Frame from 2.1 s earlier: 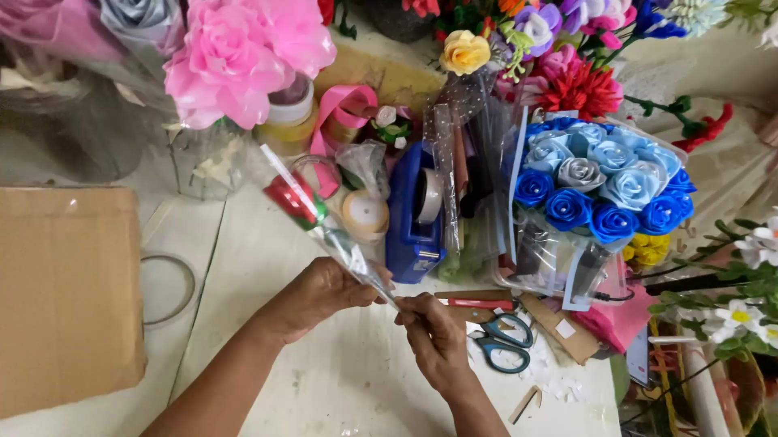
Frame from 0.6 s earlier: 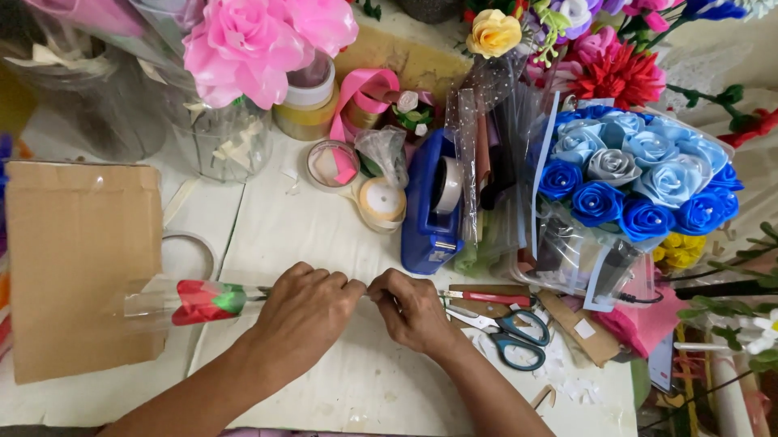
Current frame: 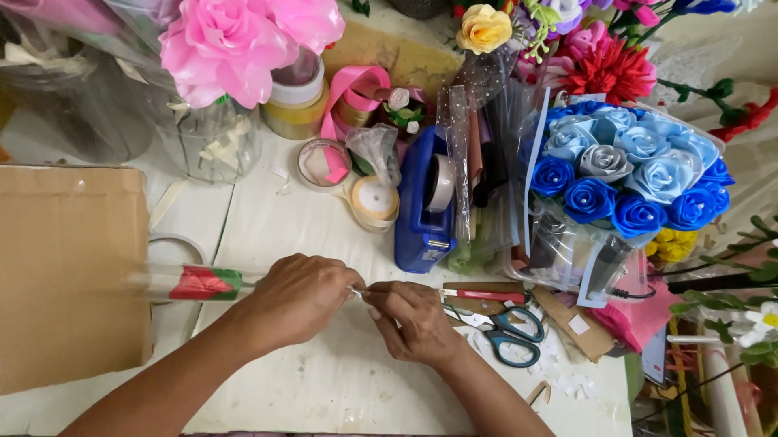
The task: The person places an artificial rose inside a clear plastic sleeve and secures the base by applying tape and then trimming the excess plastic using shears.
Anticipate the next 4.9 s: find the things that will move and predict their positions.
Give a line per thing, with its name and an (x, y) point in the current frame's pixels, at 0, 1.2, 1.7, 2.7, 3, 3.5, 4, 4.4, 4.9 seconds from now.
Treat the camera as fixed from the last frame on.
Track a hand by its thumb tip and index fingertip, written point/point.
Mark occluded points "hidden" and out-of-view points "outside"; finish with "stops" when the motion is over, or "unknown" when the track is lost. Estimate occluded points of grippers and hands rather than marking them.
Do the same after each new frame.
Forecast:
red artificial rose in clear plastic sleeve: (253, 285) (266, 267) (305, 271) (333, 254) (326, 254) (303, 242) (287, 235) stops
left hand: (340, 288)/(355, 291) (368, 292)/(372, 290) (389, 297)/(392, 299) (405, 275)/(401, 276) (398, 281)/(396, 280) (369, 276)/(373, 286) (361, 277)/(362, 279) (361, 282)/(361, 279) (367, 269)/(370, 272)
right hand: (375, 304)/(366, 297) (403, 310)/(376, 290) (453, 221)/(452, 225) (441, 250)/(436, 265) (434, 256)/(436, 273) (434, 254)/(436, 273) (435, 255)/(438, 262) (441, 259)/(445, 271) (449, 272)/(454, 291)

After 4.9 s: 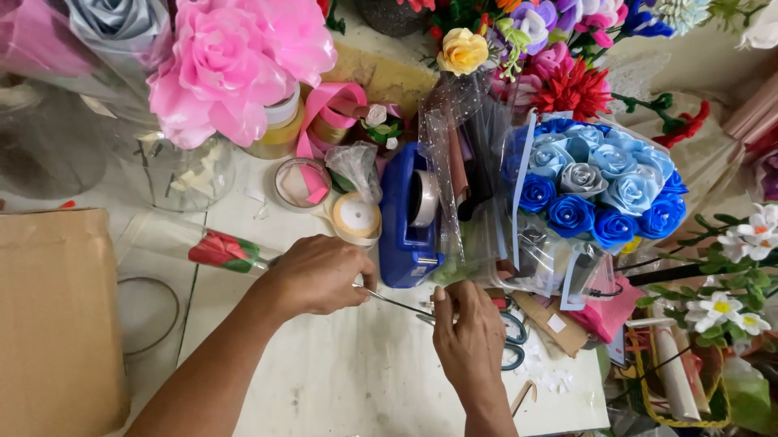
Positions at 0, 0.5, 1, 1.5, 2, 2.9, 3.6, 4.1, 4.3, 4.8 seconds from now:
red artificial rose in clear plastic sleeve: (272, 261) (271, 262) (271, 262) (277, 267) (263, 305) (292, 326) (270, 314) (271, 311) (272, 309) (272, 305)
left hand: (363, 294)/(365, 296) (360, 293)/(364, 296) (361, 292)/(363, 296) (374, 289)/(375, 288) (354, 297)/(379, 275) (388, 325)/(402, 314) (362, 313)/(403, 275) (356, 310)/(399, 276) (361, 309)/(397, 278) (356, 306)/(372, 311)
right hand: (444, 290)/(448, 307) (433, 287)/(432, 293) (453, 312)/(449, 319) (443, 318)/(444, 335) (436, 301)/(438, 326) (418, 320)/(418, 327) (429, 316)/(435, 322) (431, 300)/(455, 311) (425, 306)/(444, 312) (413, 312)/(429, 317)

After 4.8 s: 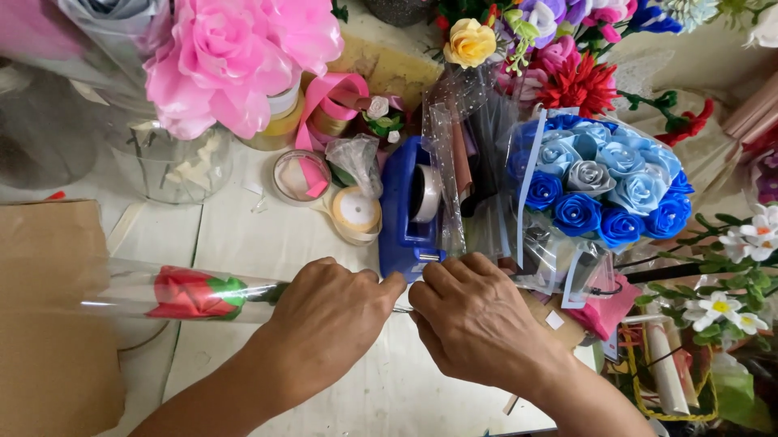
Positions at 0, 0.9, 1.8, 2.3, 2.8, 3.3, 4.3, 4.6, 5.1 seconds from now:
red artificial rose in clear plastic sleeve: (270, 297) (262, 294) (267, 295) (268, 291) (260, 288) (200, 304) (359, 219) (370, 222) (348, 231)
piece of clear tape: (416, 294) (410, 295) (421, 288) (422, 279) (447, 277) (423, 276) (402, 238) (395, 244) (405, 255)
left hand: (355, 299)/(371, 304) (359, 278)/(363, 302) (381, 271)/(383, 291) (379, 266)/(383, 284) (388, 256)/(372, 267) (354, 267)/(350, 255) (369, 255)/(391, 231) (390, 254)/(393, 238) (387, 243)/(384, 244)
right hand: (414, 307)/(431, 311) (411, 310)/(427, 329) (429, 300)/(435, 322) (433, 291)/(440, 320) (472, 277)/(463, 304) (449, 294)/(436, 310) (429, 259)/(412, 260) (406, 258)/(393, 259) (421, 265)/(414, 274)

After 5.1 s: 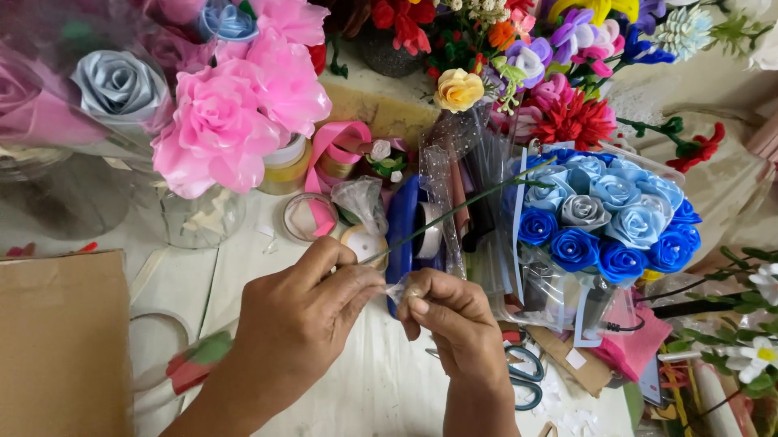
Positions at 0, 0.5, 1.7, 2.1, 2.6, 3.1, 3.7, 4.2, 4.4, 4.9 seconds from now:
red artificial rose in clear plastic sleeve: (340, 269) (345, 258) (372, 261) (365, 268) (352, 285) (364, 282) (379, 271) (381, 270) (377, 275) (380, 279)
piece of clear tape: (397, 291) (459, 320) (417, 297) (422, 301) (445, 292) (425, 281) (408, 266) (399, 264) (405, 263) (409, 268)
left hand: (377, 280)/(375, 281) (366, 280)/(362, 276) (339, 300)/(386, 275) (340, 298)/(388, 266) (368, 291)/(378, 242) (371, 283)/(383, 275) (365, 284)/(388, 274) (367, 285)/(386, 280) (376, 285)/(400, 257) (379, 286)/(404, 253)
right hand: (414, 300)/(409, 309) (464, 341)/(443, 334) (430, 305)/(419, 302) (432, 318)/(423, 308) (438, 312)/(430, 302) (431, 293)/(416, 303) (412, 272)/(406, 294) (401, 267)/(406, 297) (403, 267)/(405, 294) (415, 265)/(420, 303)

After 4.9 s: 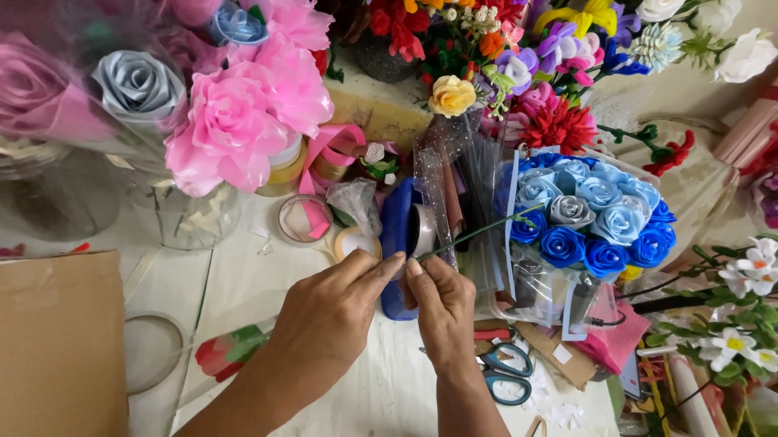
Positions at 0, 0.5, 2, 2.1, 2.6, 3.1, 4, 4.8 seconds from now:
red artificial rose in clear plastic sleeve: (377, 277) (380, 280) (367, 327) (367, 331) (364, 344) (374, 302) (274, 335) (277, 335)
piece of clear tape: (406, 266) (410, 270) (426, 295) (425, 301) (420, 295) (420, 291) hidden (420, 297)
left hand: (376, 283)/(401, 251) (373, 288)/(403, 259) (406, 304)/(414, 306) (408, 307)/(415, 309) (414, 324)/(418, 333) (408, 308)/(415, 296) (398, 302)/(405, 293) (403, 312)/(406, 312)
right hand: (410, 263)/(416, 300) (406, 279)/(407, 292) (426, 286)/(419, 289) (428, 290)/(422, 291) (434, 311)/(420, 298) (468, 276)/(461, 262) (421, 283)/(421, 292) (449, 321)/(434, 277)

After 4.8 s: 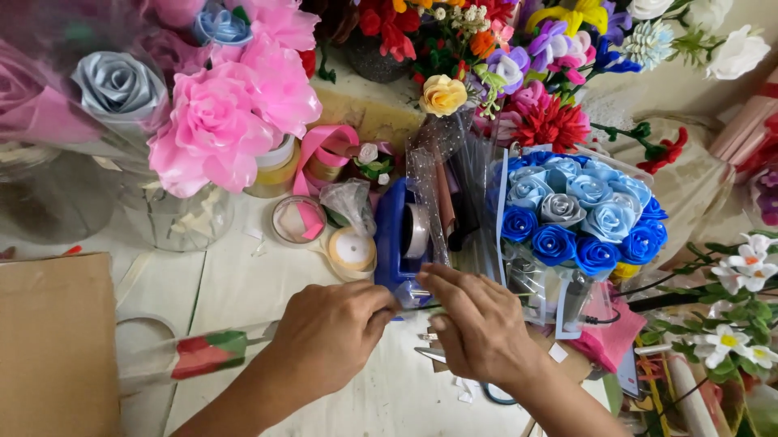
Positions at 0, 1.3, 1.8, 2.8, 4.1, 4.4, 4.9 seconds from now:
red artificial rose in clear plastic sleeve: (265, 336) (371, 256) (346, 267) (355, 282) (337, 288) (340, 287) (316, 315)
left hand: (393, 312)/(396, 312) (403, 314)/(406, 275) (355, 297)/(375, 283) (359, 314)/(375, 298) (348, 317)/(361, 286) (356, 325)/(368, 301) (319, 306)/(337, 311)
right hand: (436, 320)/(422, 277) (405, 321)/(403, 329) (357, 336)/(348, 346) (363, 327)/(364, 346) (500, 369)/(513, 342) (377, 374)/(369, 355) (341, 394)/(335, 424)

